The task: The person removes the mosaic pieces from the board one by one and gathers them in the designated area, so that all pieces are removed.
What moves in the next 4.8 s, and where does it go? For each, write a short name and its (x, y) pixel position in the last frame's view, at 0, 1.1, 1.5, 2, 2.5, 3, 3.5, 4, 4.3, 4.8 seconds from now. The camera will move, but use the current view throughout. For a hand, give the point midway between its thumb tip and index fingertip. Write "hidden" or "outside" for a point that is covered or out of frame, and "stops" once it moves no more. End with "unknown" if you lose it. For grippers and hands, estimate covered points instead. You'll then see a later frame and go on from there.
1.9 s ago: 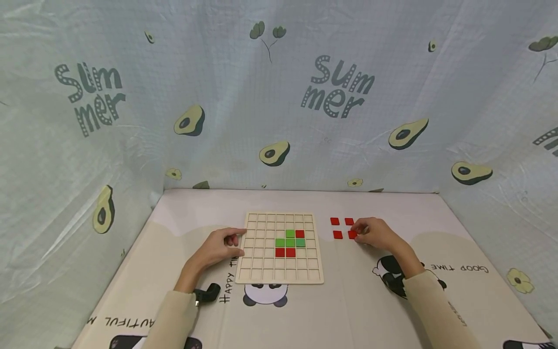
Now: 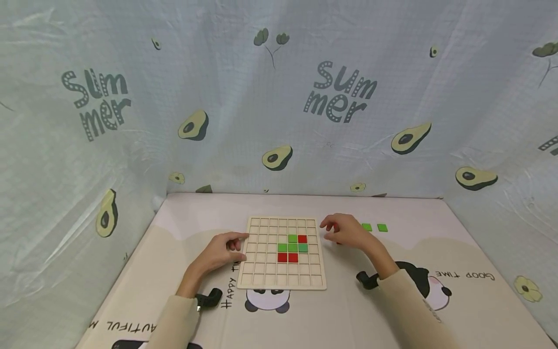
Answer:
right hand: (320, 232) (289, 234) stops

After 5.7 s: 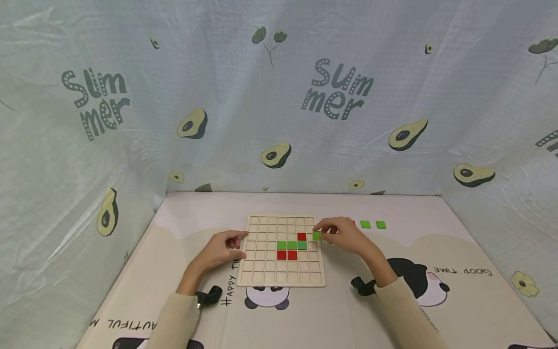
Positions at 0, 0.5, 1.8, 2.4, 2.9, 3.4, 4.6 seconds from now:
green square mosaic tile: (317, 236) (347, 238) (369, 237) (370, 237) (370, 237) (370, 237) hidden
right hand: (314, 235) (344, 237) (366, 238) (367, 238) (367, 238) (368, 238) (357, 230)

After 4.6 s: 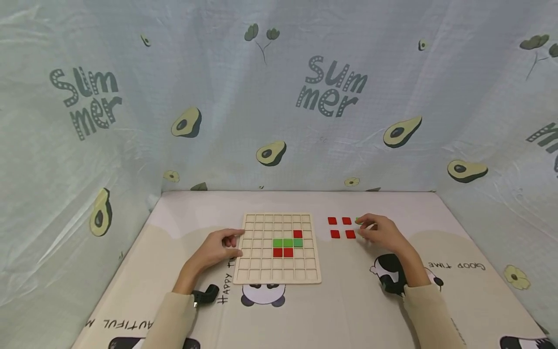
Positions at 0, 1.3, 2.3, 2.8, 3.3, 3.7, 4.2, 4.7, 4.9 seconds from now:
right hand: (353, 227) (314, 231) (295, 231) stops

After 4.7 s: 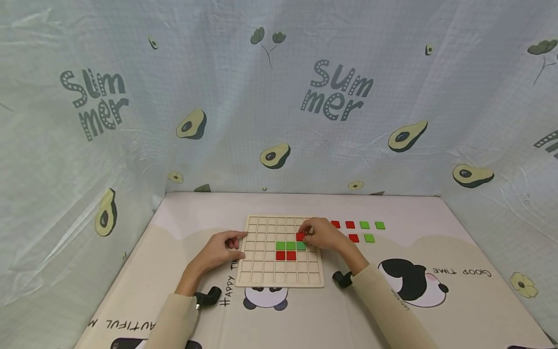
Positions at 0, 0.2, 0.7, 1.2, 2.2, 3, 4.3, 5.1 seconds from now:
red square mosaic tile: (300, 237) (301, 237) (303, 235) (317, 235) (373, 231) (387, 235) stops
right hand: (297, 237) (297, 237) (299, 236) (315, 235) (370, 231) (385, 235) (381, 239) (381, 239)

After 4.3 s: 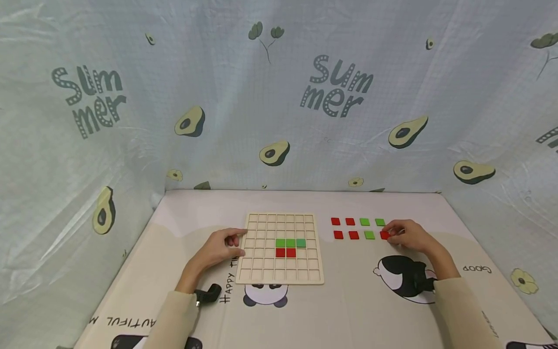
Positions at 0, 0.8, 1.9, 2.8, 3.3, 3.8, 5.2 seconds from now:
right hand: (381, 236) (382, 236) (333, 232) (282, 236) (275, 240) stops

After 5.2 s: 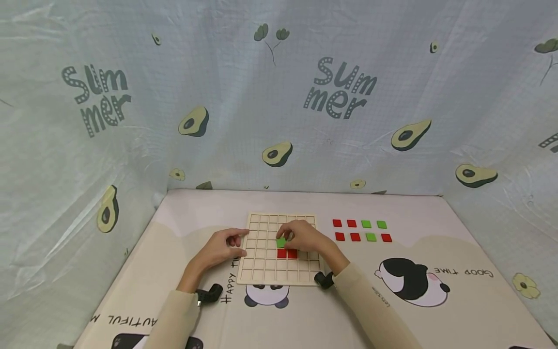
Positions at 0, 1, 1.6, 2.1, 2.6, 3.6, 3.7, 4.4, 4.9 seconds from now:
green square mosaic tile: (281, 243) (287, 239) (315, 237) (340, 244) (345, 250) stops
right hand: (277, 243) (283, 239) (312, 239) (338, 245) (343, 251) stops

